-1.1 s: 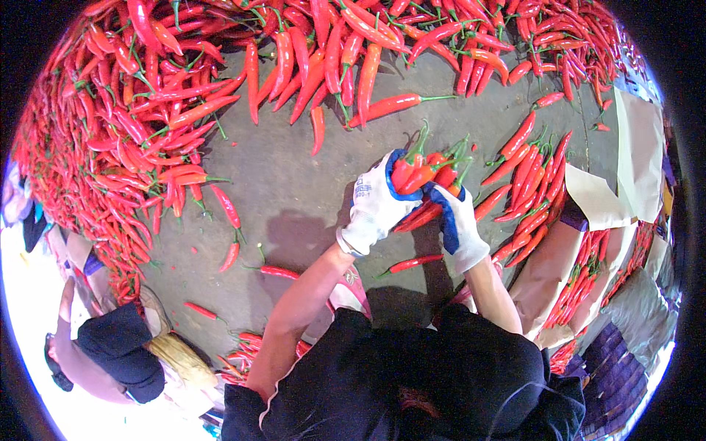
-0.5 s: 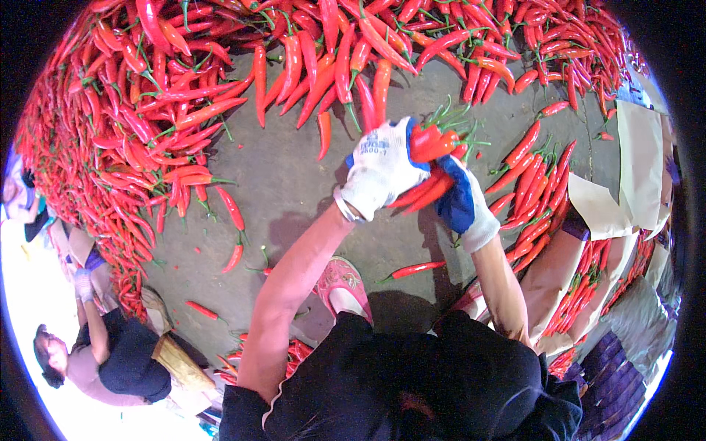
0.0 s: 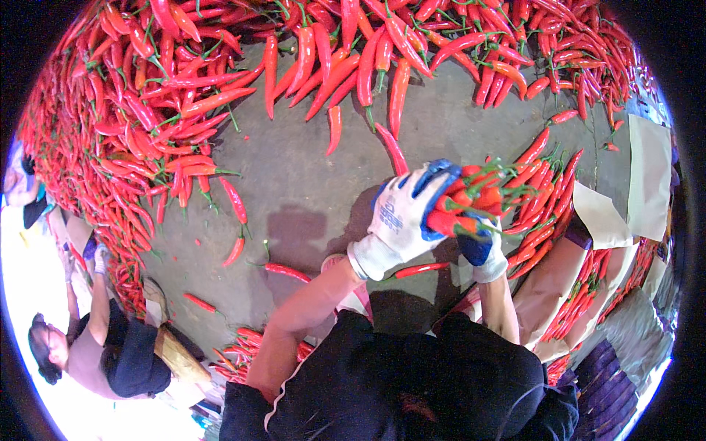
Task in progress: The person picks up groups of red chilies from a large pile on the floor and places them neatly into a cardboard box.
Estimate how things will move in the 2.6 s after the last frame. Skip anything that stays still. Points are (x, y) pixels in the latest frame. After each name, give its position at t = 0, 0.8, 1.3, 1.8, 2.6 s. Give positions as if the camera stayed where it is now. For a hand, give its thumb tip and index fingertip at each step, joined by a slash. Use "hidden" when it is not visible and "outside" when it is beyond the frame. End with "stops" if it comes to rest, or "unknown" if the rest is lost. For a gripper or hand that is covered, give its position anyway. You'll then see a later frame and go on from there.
bunch of red chilies: (466, 202) (405, 206) (444, 227) (417, 207) (415, 200)
left hand: (451, 226)/(454, 170) (406, 225)/(392, 205) (434, 245)/(427, 195) (407, 221)/(394, 184) (400, 230)/(401, 184)
right hand: (466, 217)/(463, 194) (415, 212)/(411, 209) (454, 232)/(445, 212) (423, 209)/(415, 206) (425, 236)/(450, 181)

